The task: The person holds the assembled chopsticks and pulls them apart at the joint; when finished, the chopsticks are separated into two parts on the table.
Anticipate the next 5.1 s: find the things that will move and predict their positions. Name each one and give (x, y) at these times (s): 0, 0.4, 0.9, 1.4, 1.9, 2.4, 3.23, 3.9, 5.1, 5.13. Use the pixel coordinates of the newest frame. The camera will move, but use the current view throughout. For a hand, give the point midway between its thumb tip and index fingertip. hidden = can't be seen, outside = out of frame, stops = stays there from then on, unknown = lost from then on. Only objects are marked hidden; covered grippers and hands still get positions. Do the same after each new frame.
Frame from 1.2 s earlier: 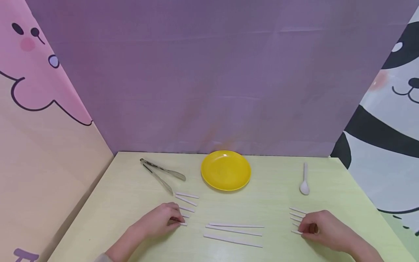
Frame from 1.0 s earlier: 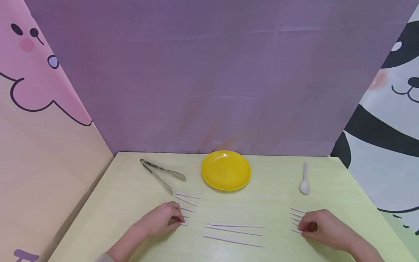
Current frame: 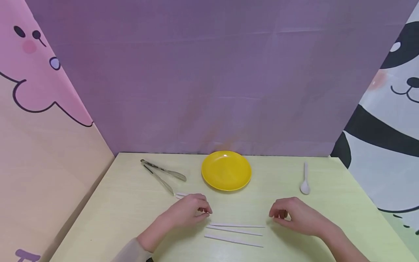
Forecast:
pale pink chopstick handle half: (223, 225) (223, 225) (223, 225) (224, 207) (223, 195) stops
pale pink chopstick tip half: (250, 226) (250, 226) (250, 227) (252, 212) (251, 197) stops
left hand: (217, 212) (230, 216) (234, 221) (235, 206) (237, 196) (237, 195) (234, 198) (233, 196) (235, 199) (235, 199)
right hand: (278, 216) (262, 219) (256, 224) (256, 209) (251, 201) (252, 197) (250, 200) (247, 198) (251, 199) (250, 199)

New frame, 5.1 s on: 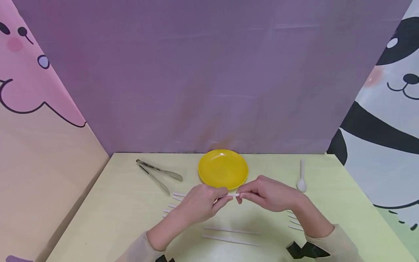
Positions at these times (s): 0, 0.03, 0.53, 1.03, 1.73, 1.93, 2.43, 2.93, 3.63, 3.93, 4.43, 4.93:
pale pink chopstick handle half: (223, 195) (222, 194) (221, 197) (195, 194) (179, 213) (176, 222) (177, 230) stops
pale pink chopstick tip half: (249, 195) (249, 194) (249, 197) (281, 180) (305, 208) (305, 222) (301, 236) stops
pale pink chopstick handle half: (217, 229) (217, 229) (217, 229) (217, 229) (217, 229) (217, 229) (217, 229) (217, 229) (218, 230) (219, 220) (220, 201) (220, 201)
pale pink chopstick tip half: (245, 232) (245, 232) (245, 232) (245, 232) (245, 232) (245, 232) (245, 232) (245, 232) (246, 232) (246, 221) (248, 201) (247, 201)
left hand: (232, 199) (232, 199) (232, 200) (211, 193) (192, 213) (191, 221) (189, 224) (204, 216) (229, 226) (229, 218) (233, 203) (231, 203)
right hand: (248, 199) (247, 198) (248, 201) (275, 185) (301, 204) (303, 218) (301, 229) (283, 215) (246, 228) (247, 217) (246, 205) (243, 204)

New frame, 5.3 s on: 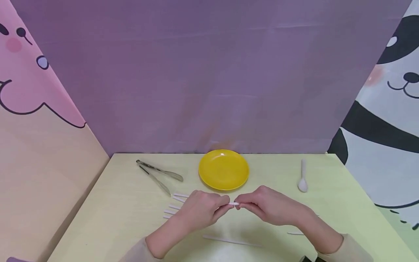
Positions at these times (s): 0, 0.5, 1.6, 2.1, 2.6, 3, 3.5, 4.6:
pale pink chopstick handle half: (222, 204) (222, 201) (173, 211) (174, 228) (174, 237) (176, 230) hidden (173, 227)
pale pink chopstick tip half: (249, 204) (249, 202) (307, 200) (314, 226) (311, 240) (308, 237) hidden (307, 237)
left hand: (233, 204) (233, 203) (189, 209) (191, 226) (191, 234) (193, 227) (200, 223) (229, 235)
right hand: (245, 205) (244, 203) (303, 198) (310, 223) (306, 237) (305, 234) (295, 225) (246, 237)

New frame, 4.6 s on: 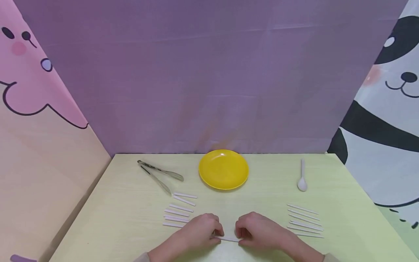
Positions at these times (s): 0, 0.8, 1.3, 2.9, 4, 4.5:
pale pink chopstick handle half: (217, 237) (218, 212) (220, 209) (221, 207) (217, 204) hidden
pale pink chopstick tip half: (245, 242) (245, 212) (247, 210) (248, 206) (258, 201) hidden
left hand: (229, 234) (232, 213) (234, 210) (234, 207) (226, 202) unknown
right hand: (246, 236) (243, 213) (248, 211) (249, 208) (260, 202) unknown

